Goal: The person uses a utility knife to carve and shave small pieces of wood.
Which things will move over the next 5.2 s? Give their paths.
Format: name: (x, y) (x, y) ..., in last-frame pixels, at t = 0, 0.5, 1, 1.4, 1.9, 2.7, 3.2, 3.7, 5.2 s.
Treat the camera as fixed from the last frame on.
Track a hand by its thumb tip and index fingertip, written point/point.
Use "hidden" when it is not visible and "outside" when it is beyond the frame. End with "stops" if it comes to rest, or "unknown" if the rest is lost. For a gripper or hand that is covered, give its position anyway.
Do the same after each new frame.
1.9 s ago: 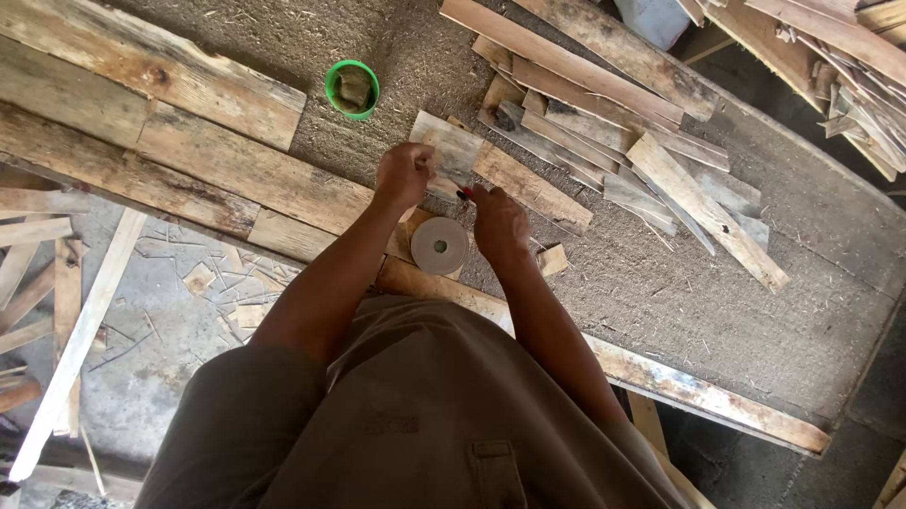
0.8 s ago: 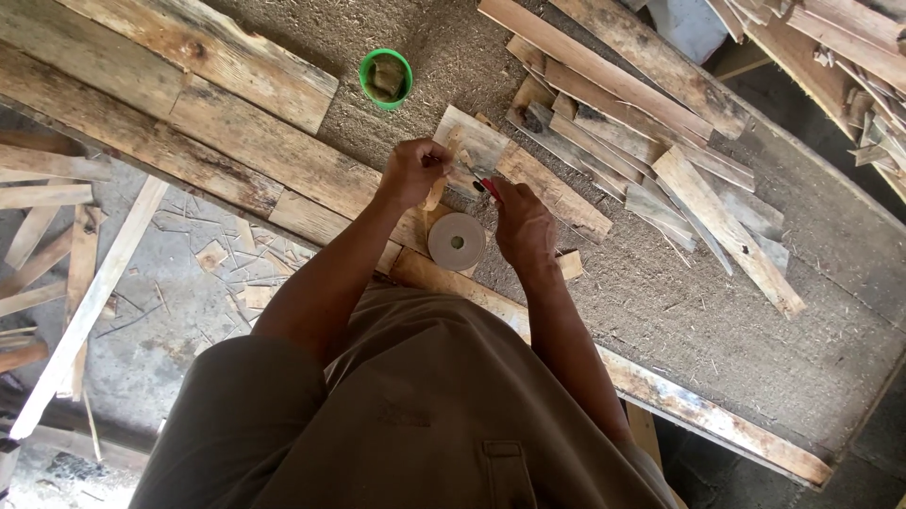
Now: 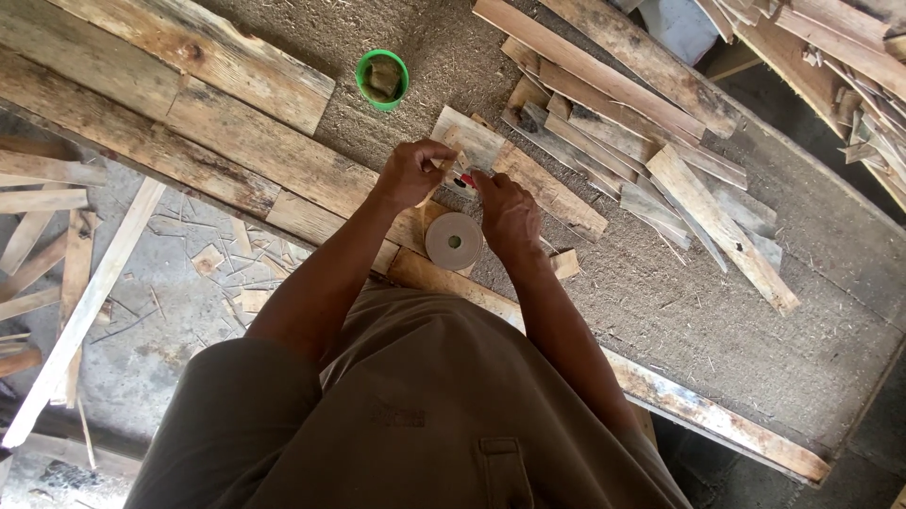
red utility knife: (466, 180) (467, 186) (480, 193) (481, 190) (471, 190) (464, 182) (479, 195) (482, 189) (461, 185)
right hand: (492, 192)/(475, 172) (489, 201)/(477, 183) (500, 211)/(488, 186) (493, 205)/(489, 188) (487, 199)/(479, 184) (495, 203)/(474, 178) (502, 211)/(489, 190) (494, 201)/(490, 189) (484, 206)/(472, 185)

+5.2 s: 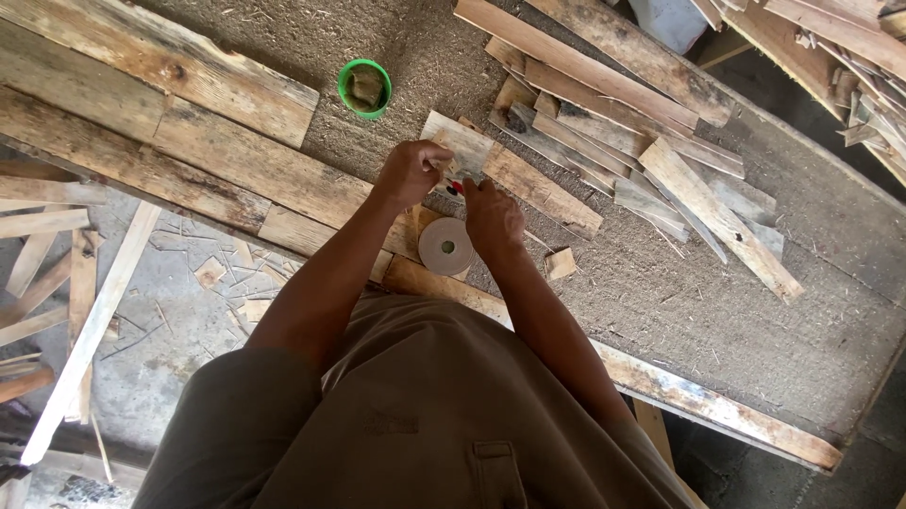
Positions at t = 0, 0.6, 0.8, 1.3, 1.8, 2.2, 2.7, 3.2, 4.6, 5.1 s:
red utility knife: (456, 187) (472, 196) (474, 193) (462, 181) (456, 180) (456, 179) (451, 189) (474, 214) (509, 239) (606, 306)
roll of brown paper tape: (447, 246) (447, 246) (447, 246) (447, 246) (447, 246) (447, 246) (447, 246) (447, 246) (501, 247) (610, 304)
left hand: (442, 171)/(451, 155) (436, 176)/(443, 163) (430, 168)/(432, 167) (425, 164)/(432, 151) (434, 166)/(443, 155) (439, 164)/(447, 154) (433, 171)/(447, 152) (426, 163)/(433, 157) (464, 161)/(459, 152) (581, 262)/(593, 252)
right hand: (480, 206)/(467, 186) (496, 216)/(482, 189) (492, 210)/(483, 188) (479, 192)/(471, 177) (475, 193)/(463, 175) (477, 192)/(464, 170) (474, 208)/(462, 188) (482, 230)/(481, 219) (487, 244)/(506, 246) (585, 296)/(588, 315)

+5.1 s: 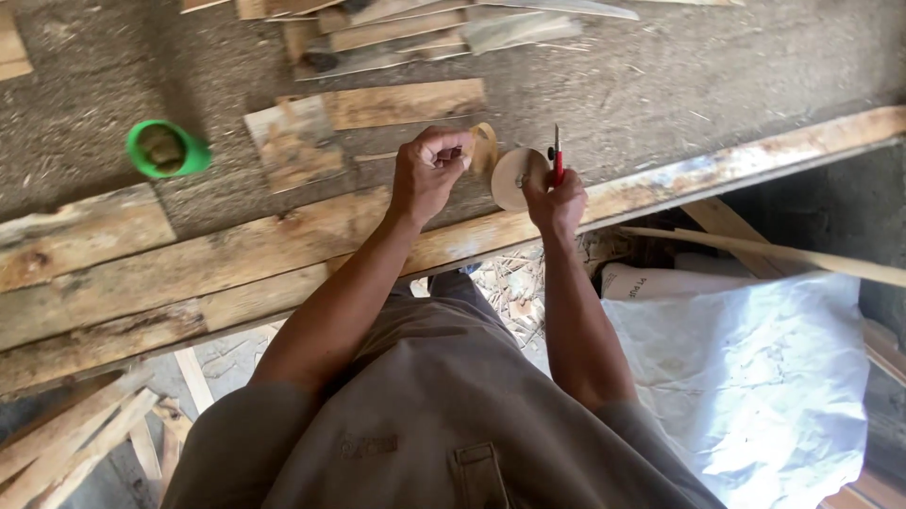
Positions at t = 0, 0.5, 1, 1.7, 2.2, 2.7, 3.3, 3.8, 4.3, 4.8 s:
red utility knife: (556, 163) (563, 163) (563, 168) (550, 173) (558, 180) (563, 200) (572, 219) (566, 204) (546, 149) (498, 150)
roll of brown paper tape: (520, 180) (547, 170) (547, 172) (544, 168) (537, 171) (537, 171) (537, 171) (537, 171) (537, 171) (504, 162)
square wood veneer piece: (294, 143) (294, 143) (294, 143) (294, 143) (299, 141) (450, 88) (578, 85) stops
left hand: (470, 157)/(471, 140) (525, 134)/(531, 128) (449, 135)/(448, 106) (294, 191)/(254, 174) (278, 179)/(272, 172) (410, 128)/(403, 118) (500, 120)/(501, 112) (470, 115)/(461, 101) (480, 104)/(484, 109) (393, 89)/(396, 92)
right hand: (529, 170)/(547, 184) (536, 174)/(557, 181) (542, 179)/(562, 179) (536, 192)/(550, 183) (544, 196)/(556, 190) (549, 213)/(560, 207) (558, 231)/(569, 236) (553, 220)/(562, 224) (537, 164)/(541, 166) (484, 172)/(493, 152)

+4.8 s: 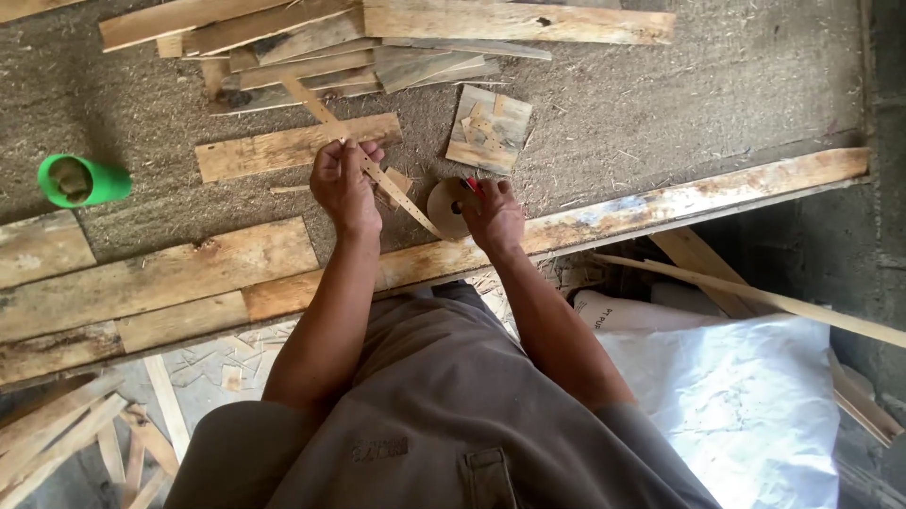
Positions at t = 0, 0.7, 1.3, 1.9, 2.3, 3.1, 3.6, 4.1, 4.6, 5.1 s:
red utility knife: (473, 185) (517, 187) (543, 154) (540, 148) (510, 194) (506, 183) (498, 185) (515, 203) (520, 194) (511, 187)
roll of brown paper tape: (454, 208) (449, 228) stops
left hand: (350, 138)/(354, 141) (419, 141)/(424, 143) (477, 204)/(472, 208) (494, 175)/(492, 177) (482, 173)/(497, 153) (484, 175)/(502, 154) (484, 174)/(504, 155) (481, 159)/(476, 157) (483, 152)/(489, 149) (482, 164)/(490, 156)
right hand: (459, 207)/(469, 187) (498, 204)/(503, 205) (510, 164)/(519, 164) (535, 164)/(536, 163) (526, 200)/(518, 191) (523, 198)/(518, 182) (518, 202)/(513, 197) (529, 217)/(522, 220) (533, 208)/(526, 206) (525, 200)/(520, 189)

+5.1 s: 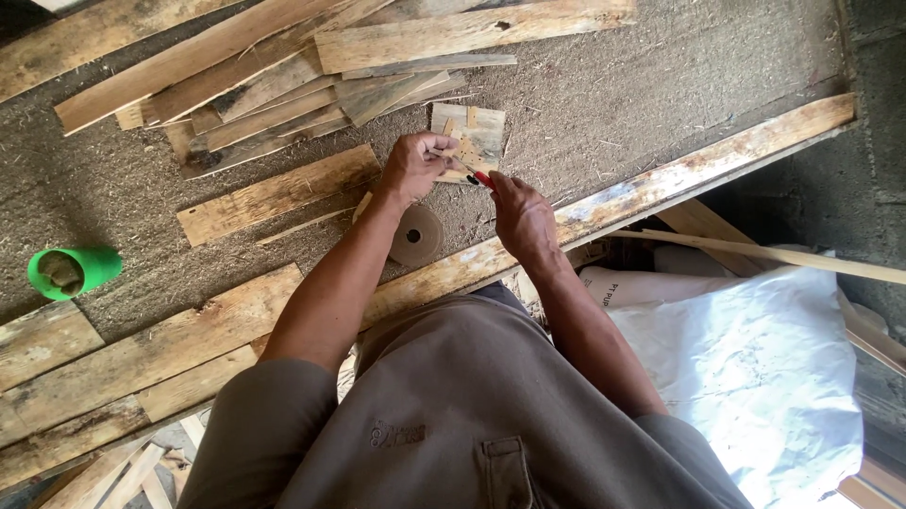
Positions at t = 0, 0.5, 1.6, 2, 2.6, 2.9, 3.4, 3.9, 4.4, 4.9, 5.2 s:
right hand: (495, 188)/(490, 177) (492, 183)/(486, 170) (502, 198)/(497, 196) (503, 195)/(501, 196) (491, 188)/(486, 180) (490, 184)/(484, 176) (497, 184)/(485, 168) (491, 185)/(490, 185) (510, 200)/(508, 205) (500, 192)/(499, 185) (492, 189)/(487, 176)

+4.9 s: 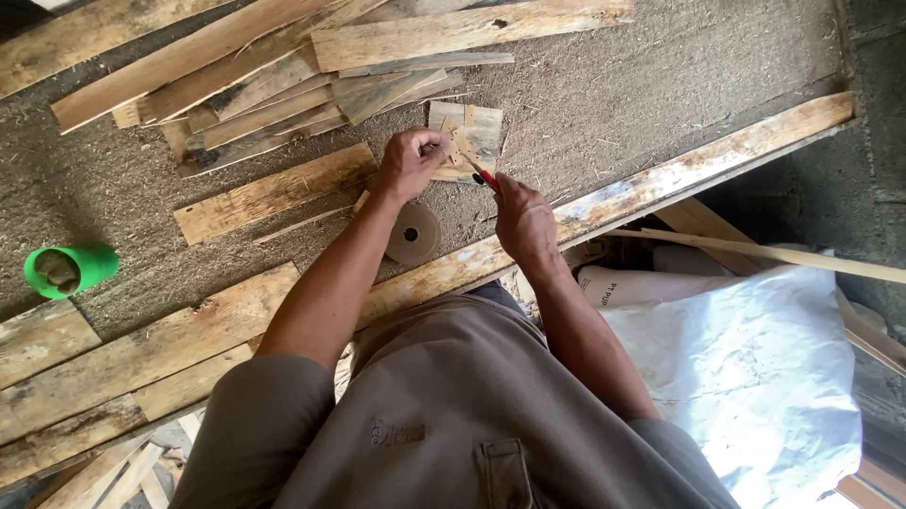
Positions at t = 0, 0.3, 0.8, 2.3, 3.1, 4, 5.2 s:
red utility knife: (486, 177) (476, 176) (469, 175) (485, 187) (462, 195) (479, 186) (461, 196)
roll of brown paper tape: (411, 235) (411, 235) (411, 235) (411, 235) (407, 223) (399, 221) (399, 217)
left hand: (446, 149)/(445, 144) (439, 162)/(446, 147) (442, 162)/(451, 144) (408, 138)/(414, 136) (384, 261)/(382, 257) outside (296, 224)/(301, 227)
right hand: (498, 189)/(498, 182) (491, 186)/(486, 173) (485, 187)/(480, 171) (504, 199)/(501, 199) (474, 208)/(469, 193) (484, 206)/(475, 188) (469, 211)/(460, 198)

